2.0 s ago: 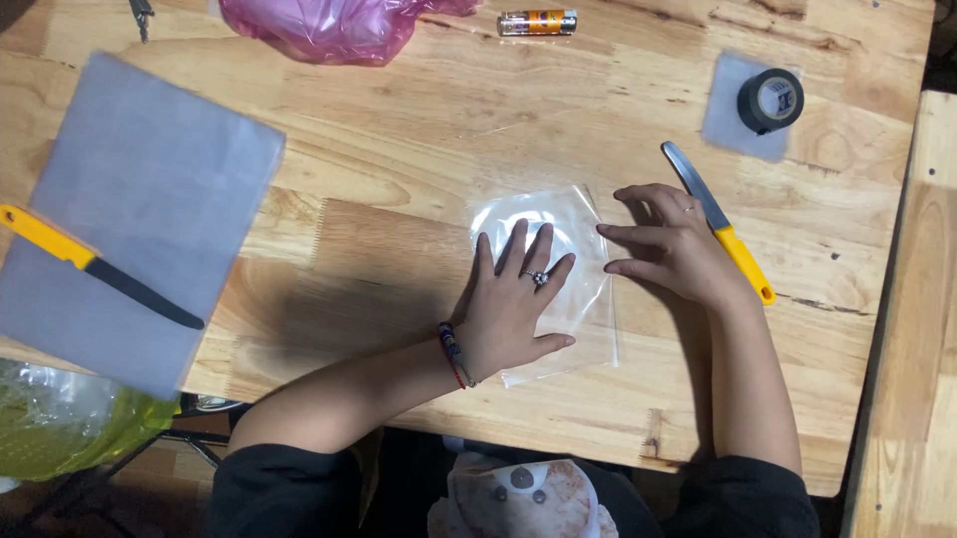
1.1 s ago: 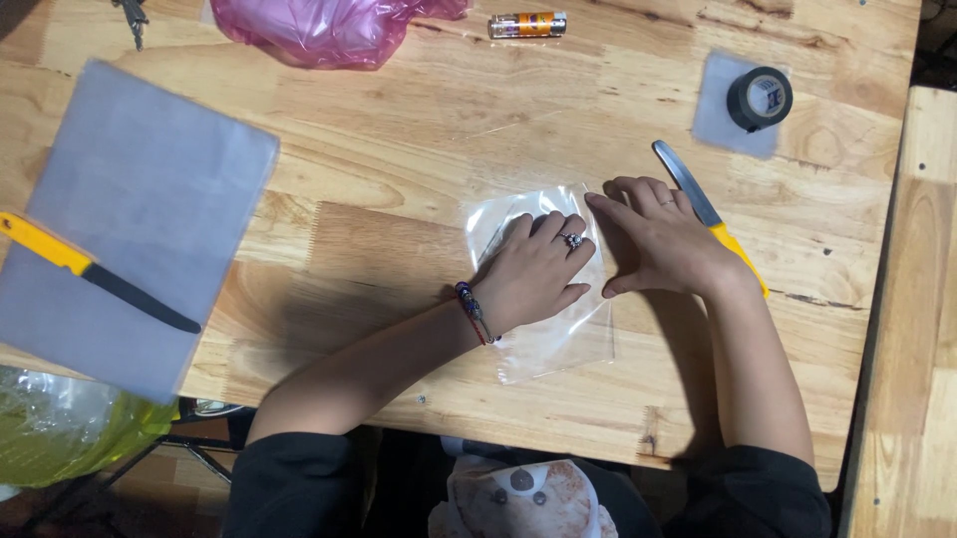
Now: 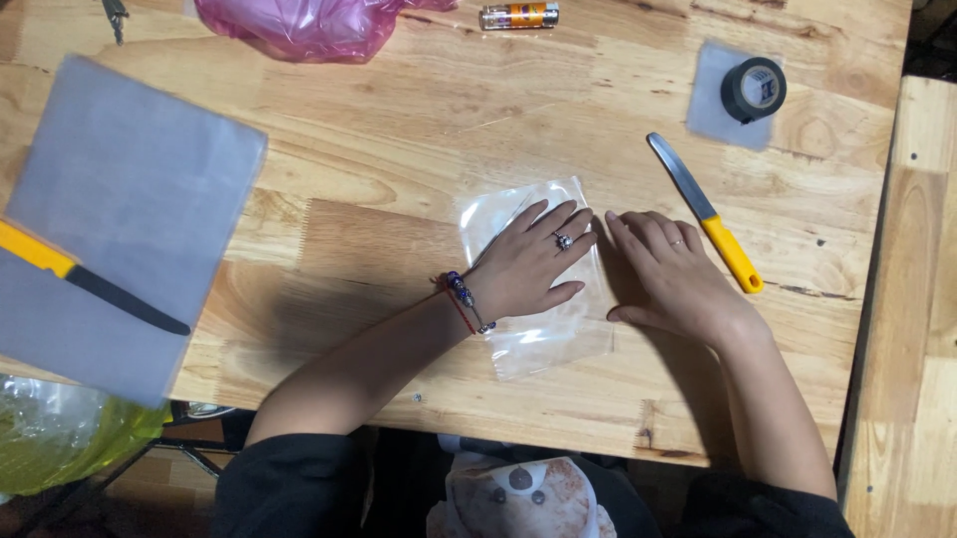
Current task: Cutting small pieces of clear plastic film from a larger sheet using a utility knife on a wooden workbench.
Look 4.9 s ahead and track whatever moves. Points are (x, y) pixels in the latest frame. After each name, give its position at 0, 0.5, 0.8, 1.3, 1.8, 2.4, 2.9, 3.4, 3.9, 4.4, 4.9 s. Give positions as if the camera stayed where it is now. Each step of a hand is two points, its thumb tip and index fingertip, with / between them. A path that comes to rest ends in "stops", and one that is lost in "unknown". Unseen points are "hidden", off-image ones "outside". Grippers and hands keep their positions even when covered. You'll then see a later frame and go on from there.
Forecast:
yellow-handled knife: (707, 215) (707, 215) (707, 215) (710, 219) (664, 370) (627, 344) (620, 316) (600, 280) (607, 291) (616, 303) (625, 315)
clear plastic film sheet: (538, 276) (541, 277) (539, 276) (525, 246) (512, 223) stops
left hand: (581, 285)/(589, 238) (588, 321)/(590, 238) (589, 319)/(590, 234) (580, 279)/(572, 196) (568, 257)/(552, 169) (571, 255)/(553, 168) (574, 270)/(553, 171) stops
right hand: (610, 323)/(609, 222) (615, 362)/(613, 274) (613, 392)/(613, 322) (694, 274)/(739, 224) (669, 400)/(672, 372) (638, 372)/(631, 345) (627, 347)/(624, 322) (611, 311)/(606, 284) (617, 317)/(613, 292) (626, 330)/(623, 305) (634, 342)/(630, 317)

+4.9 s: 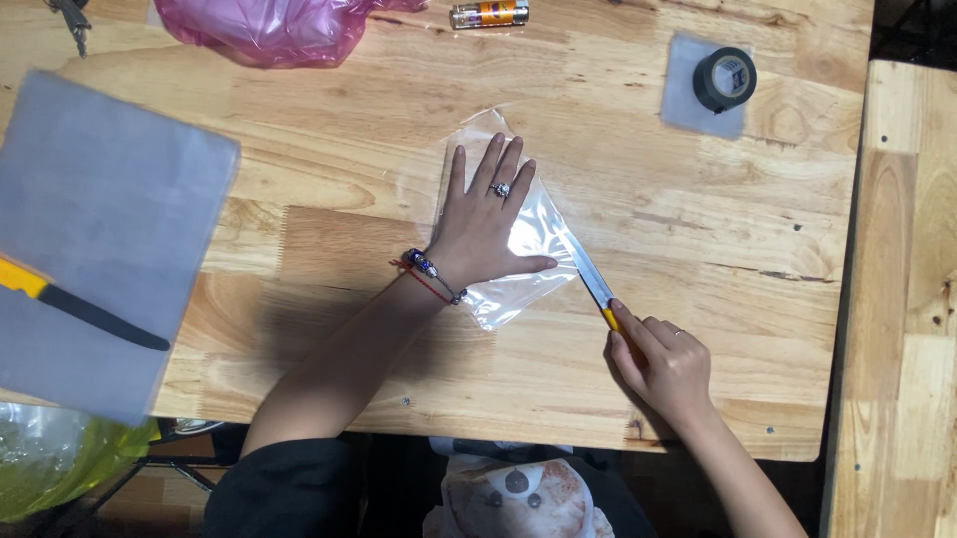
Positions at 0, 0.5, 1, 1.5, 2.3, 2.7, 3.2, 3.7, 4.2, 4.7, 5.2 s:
yellow-handled knife: (607, 308) (679, 295) (653, 313) (664, 315) (588, 291) (578, 257) (585, 242) (660, 284) (664, 334) (644, 302) (674, 334)
left hand: (556, 267)/(530, 168) (555, 266)/(529, 166) (553, 259)/(529, 167) (551, 253)/(529, 163) (556, 262)/(530, 167) (550, 247)/(530, 165) (548, 248)/(530, 165) (544, 238)/(529, 163) stops
right hand: (619, 334)/(614, 309) (680, 325)/(685, 299) (662, 338)/(660, 316) (677, 340)/(674, 315) (598, 314)/(593, 292) (590, 285)/(603, 252) (588, 275)/(605, 264) (671, 316)/(681, 302) (681, 364)/(688, 345) (654, 329)/(665, 317) (688, 364)/(696, 348)

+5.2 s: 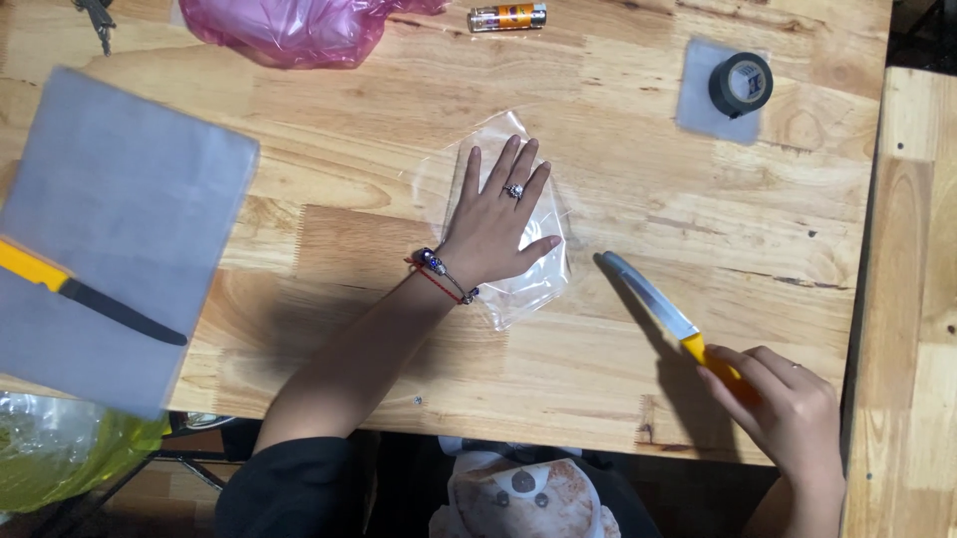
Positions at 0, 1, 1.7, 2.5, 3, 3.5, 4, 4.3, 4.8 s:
yellow-handled knife: (689, 338) (597, 280) (588, 260) (596, 269) (607, 277) (590, 260) (591, 254) (598, 260) (599, 252)
right hand: (704, 368)/(712, 353) (607, 310)/(615, 292) (594, 290)/(607, 280) (602, 297)/(617, 288) (610, 304)/(628, 295) (595, 289)/(607, 278) (595, 285)/(611, 272) (603, 290)/(616, 278) (611, 283)/(624, 264)

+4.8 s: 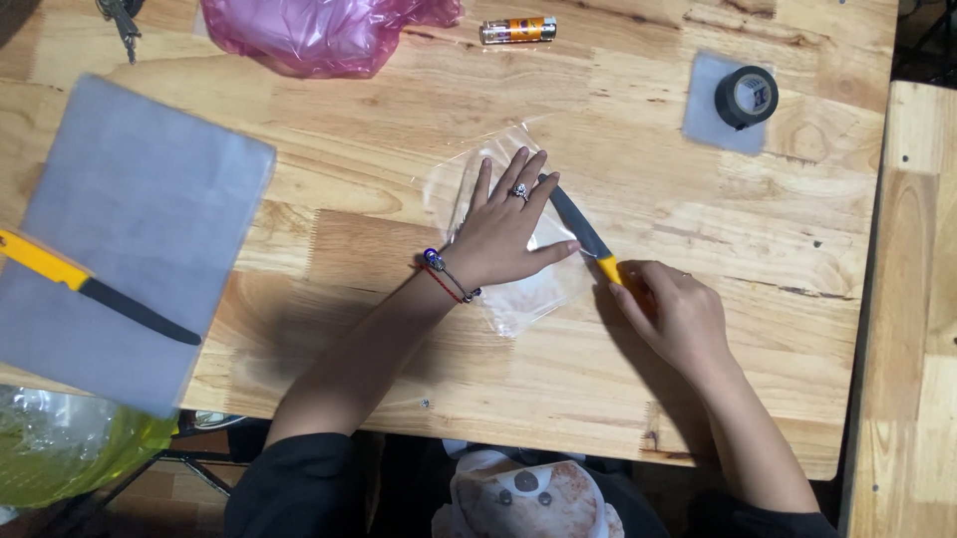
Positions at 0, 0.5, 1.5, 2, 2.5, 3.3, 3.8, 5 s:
yellow-handled knife: (606, 259) (586, 251) (579, 247) (588, 290) (592, 288) (584, 274) (597, 278) (625, 209)
clear plastic film sheet: (508, 229) (505, 230) (504, 234) (515, 273) (514, 271) (513, 271) (516, 272) hidden
left hand: (577, 247)/(555, 178) (556, 239)/(551, 176) (561, 250)/(545, 159) (569, 298)/(568, 196) stops
right hand: (617, 289)/(630, 271) (586, 283)/(605, 267) (585, 286)/(597, 271) (590, 328)/(606, 307) (596, 326)/(611, 318) (589, 309)/(605, 298) (600, 317)/(618, 306) (619, 248)/(641, 236)

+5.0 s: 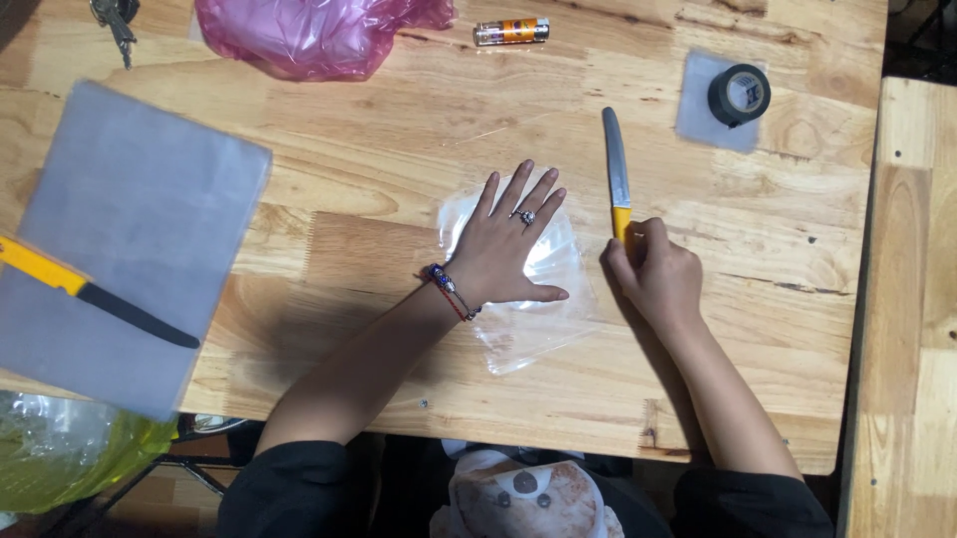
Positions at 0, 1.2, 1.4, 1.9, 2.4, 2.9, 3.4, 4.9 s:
yellow-handled knife: (621, 208) (657, 217) stops
clear plastic film sheet: hidden (512, 266) (512, 266) (512, 266) (526, 267) (537, 278) (553, 283) (534, 293)
orange lighter: (511, 33) (511, 19) outside (499, 44) stops
small clear plastic film piece: hidden (471, 180) (443, 91) (471, 74) (463, 79) stops
right hand: (615, 246)/(637, 234) (519, 35)/(533, 14) outside (533, 62)/(537, 24) (557, 326)/(540, 287) (611, 278)/(632, 275) (624, 263)/(635, 259) (533, 329)/(512, 292)

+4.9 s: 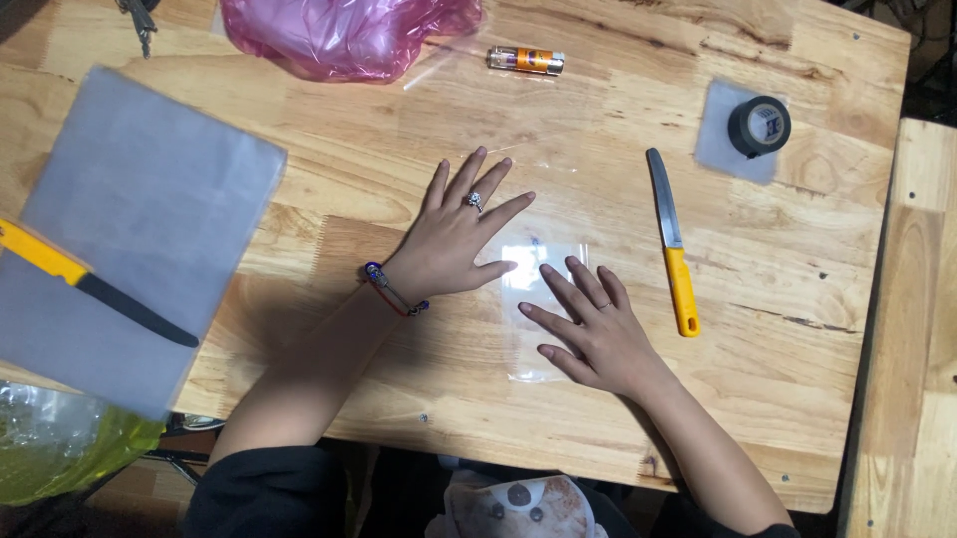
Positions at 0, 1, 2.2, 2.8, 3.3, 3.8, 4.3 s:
left hand: (512, 266)/(529, 198) (530, 329)/(520, 297) (528, 332)/(529, 288) (526, 330)/(528, 289) (531, 338)/(534, 293) (561, 332)/(562, 299) (567, 338)/(585, 300)
right hand: (541, 349)/(523, 310) (529, 355)/(519, 309) (571, 329)/(575, 305) (578, 310)/(583, 301) (576, 324)/(583, 278) (575, 336)/(583, 248) (575, 346)/(586, 246)

